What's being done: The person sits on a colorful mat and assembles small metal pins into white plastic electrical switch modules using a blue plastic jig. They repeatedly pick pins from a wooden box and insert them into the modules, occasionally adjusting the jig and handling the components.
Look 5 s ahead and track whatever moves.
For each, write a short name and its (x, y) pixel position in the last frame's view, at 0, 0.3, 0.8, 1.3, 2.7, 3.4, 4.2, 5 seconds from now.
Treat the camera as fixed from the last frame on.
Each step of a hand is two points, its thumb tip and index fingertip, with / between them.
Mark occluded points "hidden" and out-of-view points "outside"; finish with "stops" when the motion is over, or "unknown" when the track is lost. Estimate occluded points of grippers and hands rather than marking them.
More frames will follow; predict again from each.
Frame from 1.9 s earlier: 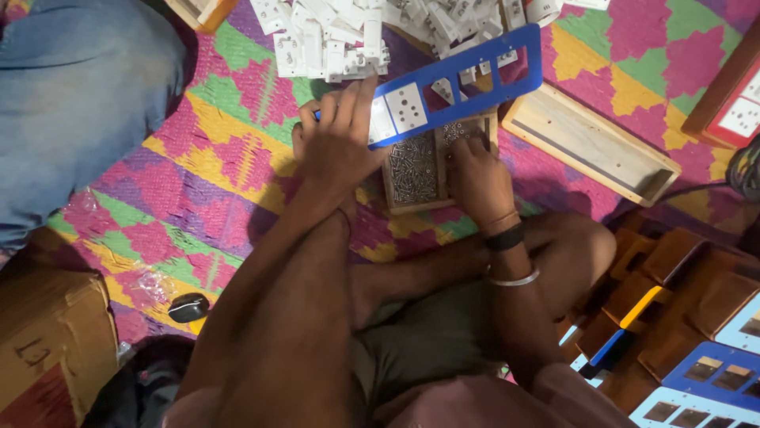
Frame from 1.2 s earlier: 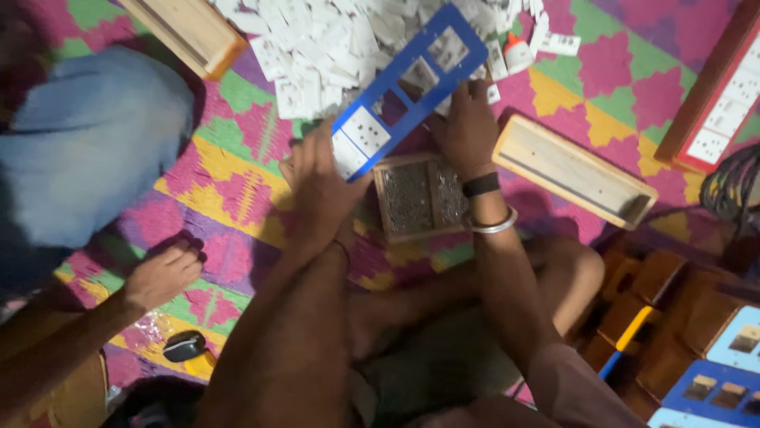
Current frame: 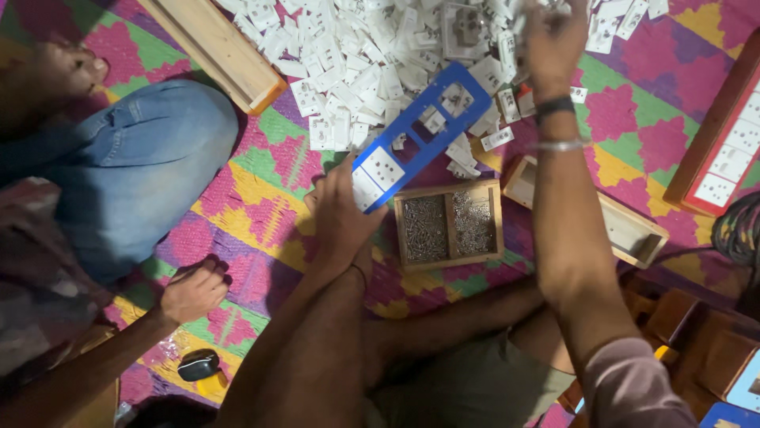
blue plastic switchboard plate: (398, 155) (419, 168) (424, 174) (424, 168) (424, 178) (431, 178) (421, 171) (429, 186)
white five-pin socket module: hidden (520, 153) (438, 168) (437, 162) (438, 172) (446, 172) (433, 164) (444, 181)
left hand: (386, 206)/(350, 154) (399, 202)/(370, 155) (403, 206)/(378, 155) (404, 204)/(376, 152) (404, 206)/(381, 158) (403, 216)/(388, 162) (406, 202)/(374, 156) (403, 218)/(389, 164)
right hand: outside (535, 153)/(525, 141) (432, 193)/(442, 179) (455, 189)/(462, 179) (455, 197)/(453, 188) (453, 188)/(456, 189) (419, 236)/(423, 226) (461, 195)/(462, 190)

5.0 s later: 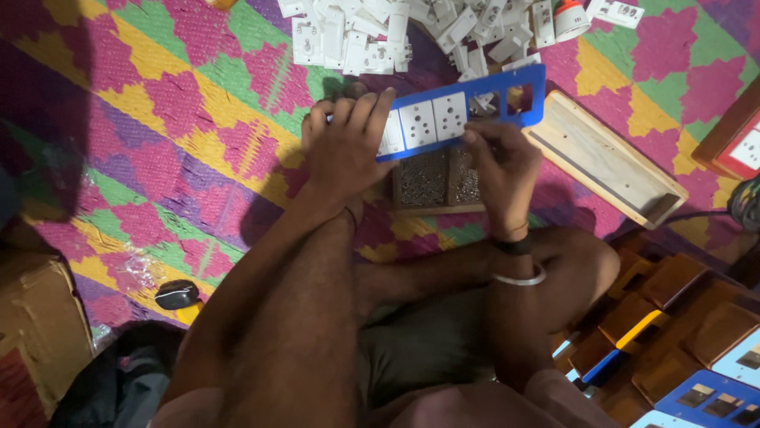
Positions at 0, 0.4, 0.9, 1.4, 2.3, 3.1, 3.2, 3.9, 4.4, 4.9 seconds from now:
blue plastic switchboard plate: (432, 120) (439, 133) (439, 134) (442, 131) (407, 98) (408, 107) (409, 108) (423, 122) stops
white five-pin socket module: (450, 115) (458, 131) (458, 132) (463, 126) (417, 83) (417, 95) (417, 95) (433, 110) (434, 110) (428, 107)
left hand: (399, 156)/(388, 90) (400, 160)/(400, 97) (398, 158)/(398, 101) (403, 165)/(400, 97) (370, 134)/(392, 74) (368, 142)/(395, 85) (371, 140)/(396, 85) (381, 153)/(410, 100) (388, 158)/(407, 98) (377, 149)/(403, 98)
right hand: (467, 134)/(470, 128) (470, 121)/(469, 114) (477, 113)/(506, 115) (522, 124)/(526, 116) (462, 167)/(460, 164) (464, 175)/(461, 168) (465, 168)/(461, 166) (449, 122)/(442, 127) (452, 122)/(443, 128) (445, 125)/(445, 120)

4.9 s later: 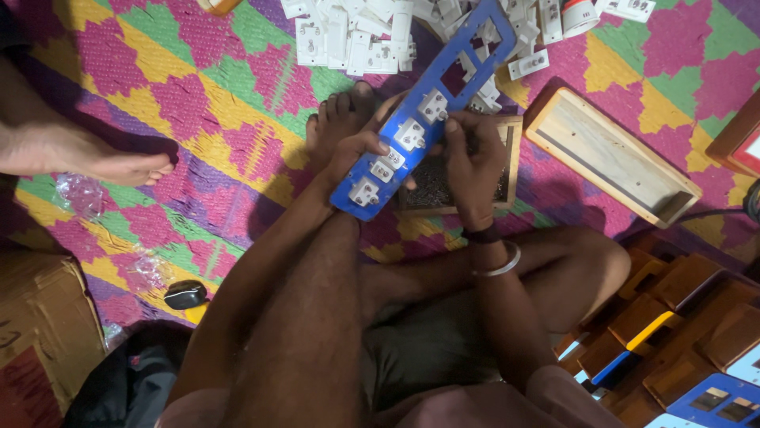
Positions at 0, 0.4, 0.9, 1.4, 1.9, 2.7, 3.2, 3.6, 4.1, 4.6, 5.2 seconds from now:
blue plastic switchboard plate: (424, 119) (425, 118) (425, 121) (425, 119) (427, 121) (416, 113) (419, 118) (413, 113) (430, 127) (445, 144) (445, 143)
white five-pin socket module: (433, 106) (433, 106) (433, 109) (433, 108) (435, 109) (423, 103) (429, 107) (422, 99) (440, 116) (451, 144) (450, 143)
left hand: (382, 149)/(408, 97) (379, 148)/(408, 98) (374, 149)/(414, 103) (376, 146)/(411, 100) (376, 150)/(417, 103) (370, 142)/(407, 97) (370, 138)/(404, 96) (366, 133)/(399, 93) (392, 154)/(419, 103) (415, 185)/(446, 125) (414, 182)/(447, 125)
right hand: (450, 123)/(451, 118) (445, 123)/(453, 124) (441, 128)/(452, 118) (444, 124)/(451, 121) (440, 130)/(458, 112) (424, 150)/(426, 128) (437, 157)/(445, 128) (472, 173)/(468, 154) (472, 158)/(482, 157) (468, 138)/(467, 131) (467, 140)/(468, 132)

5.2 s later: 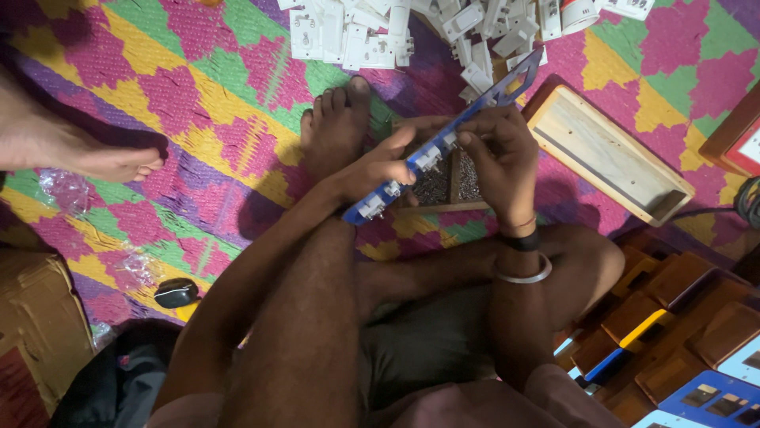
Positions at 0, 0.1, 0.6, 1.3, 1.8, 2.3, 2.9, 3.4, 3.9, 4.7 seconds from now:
blue plastic switchboard plate: (442, 140) (441, 140) (439, 138) (441, 141) (443, 143) (489, 130) (386, 95) (393, 108) (412, 125) (393, 105)
white five-pin socket module: (446, 140) (446, 140) (443, 138) (447, 139) (450, 141) (494, 128) (396, 89) (409, 102) (428, 121) (401, 103)
white switch module: hidden hidden hidden hidden hidden hidden (502, 79) (490, 100) (460, 114) (427, 85)
left hand: (411, 179)/(443, 121) (409, 178)/(440, 121) (405, 178)/(436, 121) (407, 182)/(439, 121) (417, 185)/(439, 124) (440, 171)/(483, 120) (376, 144)/(348, 66) (377, 154)/(367, 73) (389, 162)/(395, 87) (381, 155)/(358, 79)
right hand: (464, 137)/(465, 129) (461, 135)/(464, 129) (456, 135)/(461, 130) (465, 127)/(486, 127) (464, 132)/(489, 130) (555, 119)/(544, 119) (491, 81)/(515, 69) (491, 112)/(514, 82) (464, 123)/(467, 94) (536, 77)/(555, 68)

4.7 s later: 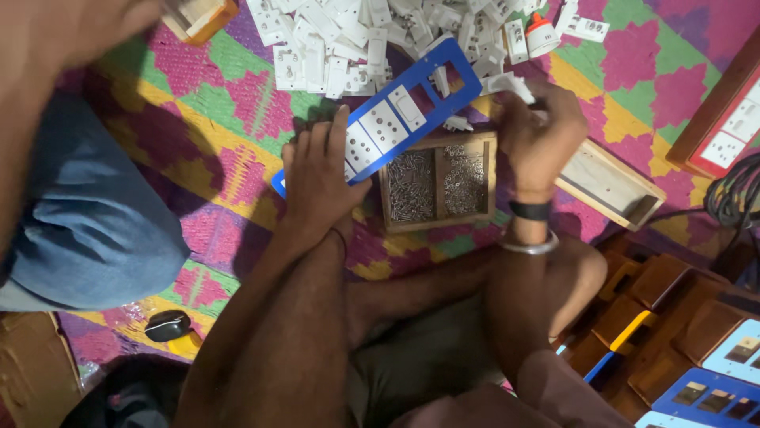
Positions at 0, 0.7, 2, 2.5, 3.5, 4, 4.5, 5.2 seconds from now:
blue plastic switchboard plate: (376, 128) (385, 143) (390, 143) (390, 143) (390, 137) (390, 140) (391, 145) (398, 147)
white five-pin socket module: (384, 126) (400, 138) (405, 138) (404, 137) (401, 132) (401, 134) (403, 140) (412, 143)
white switch module: (407, 108) (428, 127) (430, 126) (428, 126) (427, 119) (427, 122) (429, 128) (437, 132)
white switch module: (508, 86) (463, 121) (449, 117) (446, 113) (445, 112) (445, 114) (447, 121) (455, 123)
left hand: (367, 176)/(342, 106) (373, 181)/(364, 110) (375, 182)/(367, 112) (375, 178)/(366, 110) (384, 171)/(363, 107) (381, 173)/(361, 109) (375, 178)/(368, 114) (387, 178)/(375, 116)
right hand: (509, 96)/(527, 88) (487, 130)/(490, 105) (450, 135)/(460, 120) (445, 129)/(457, 121) (415, 196)/(414, 191) (423, 187)/(414, 177) (467, 152)/(465, 146) (461, 141)/(476, 140)

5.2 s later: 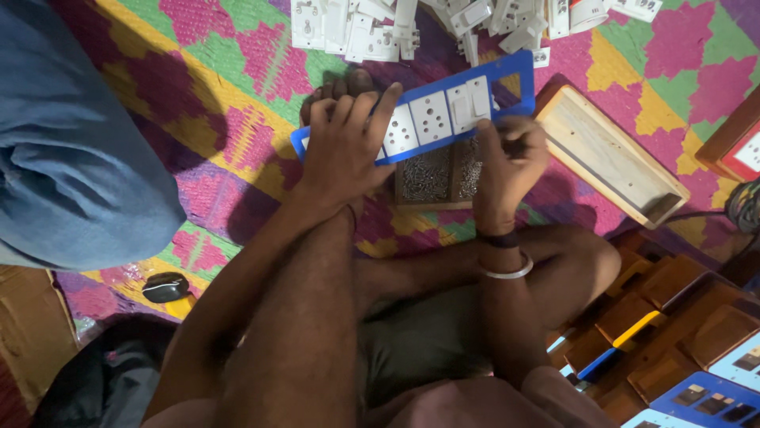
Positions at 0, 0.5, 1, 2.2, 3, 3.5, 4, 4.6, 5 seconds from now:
blue plastic switchboard plate: (416, 121) (410, 122) (411, 119) (412, 116) (416, 117) (418, 119) (406, 102) (408, 113) (417, 134)
white five-pin socket module: (431, 118) (424, 118) (425, 115) (425, 111) (431, 112) (432, 115) (415, 96) (419, 110) (433, 130)
white switch module: (460, 108) (453, 108) (453, 105) (455, 99) (461, 100) (460, 103) (444, 78) (449, 98) (462, 124)
white switch module: (480, 100) (473, 100) (473, 97) (474, 92) (480, 92) (480, 97) (464, 67) (468, 90) (482, 120)
left hand: (401, 154)/(395, 85) (389, 157)/(390, 87) (393, 162)/(388, 84) (392, 155)/(389, 80) (399, 154)/(395, 81) (401, 156)/(393, 84) (392, 150)/(369, 71) (393, 151)/(382, 80) (395, 158)/(405, 94)
right hand: (484, 121)/(499, 120) (480, 119)/(485, 112) (482, 120)/(487, 117) (475, 136)/(471, 123) (468, 123)/(480, 126) (472, 122)/(470, 116) (454, 139)/(456, 139) (433, 166)/(435, 155) (492, 116)/(496, 111)

